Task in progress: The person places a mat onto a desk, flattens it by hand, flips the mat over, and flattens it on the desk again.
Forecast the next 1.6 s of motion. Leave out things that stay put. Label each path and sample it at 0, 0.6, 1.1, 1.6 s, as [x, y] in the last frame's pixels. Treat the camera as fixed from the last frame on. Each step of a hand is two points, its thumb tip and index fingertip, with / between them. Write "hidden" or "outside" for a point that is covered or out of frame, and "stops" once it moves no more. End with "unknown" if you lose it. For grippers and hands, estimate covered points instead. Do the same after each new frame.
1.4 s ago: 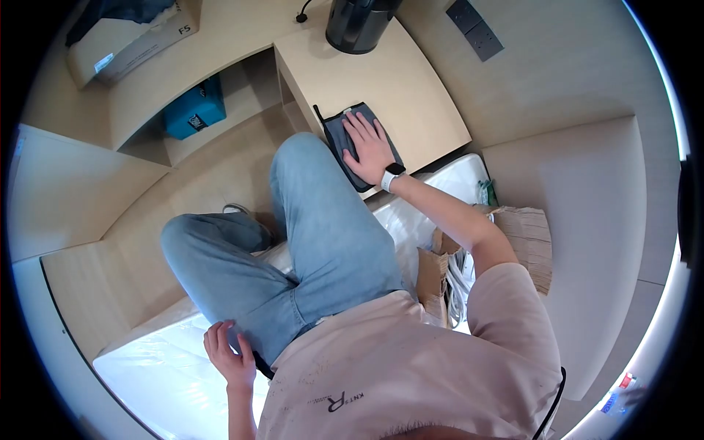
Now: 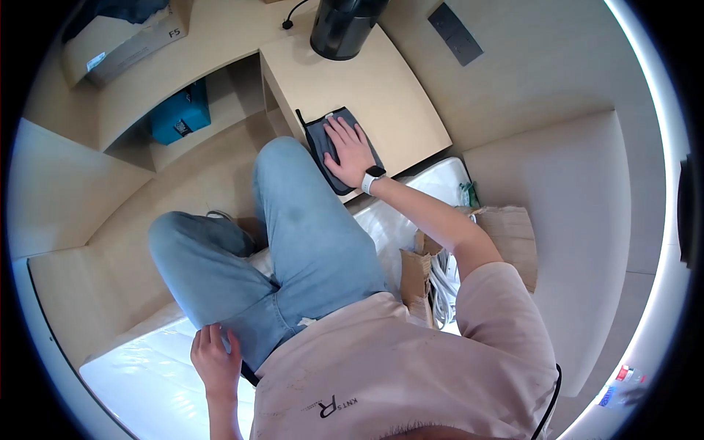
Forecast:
left hand: [226, 334]/[220, 330] [266, 365]/[257, 355] [262, 384]/[264, 385] [277, 396]/[281, 395]

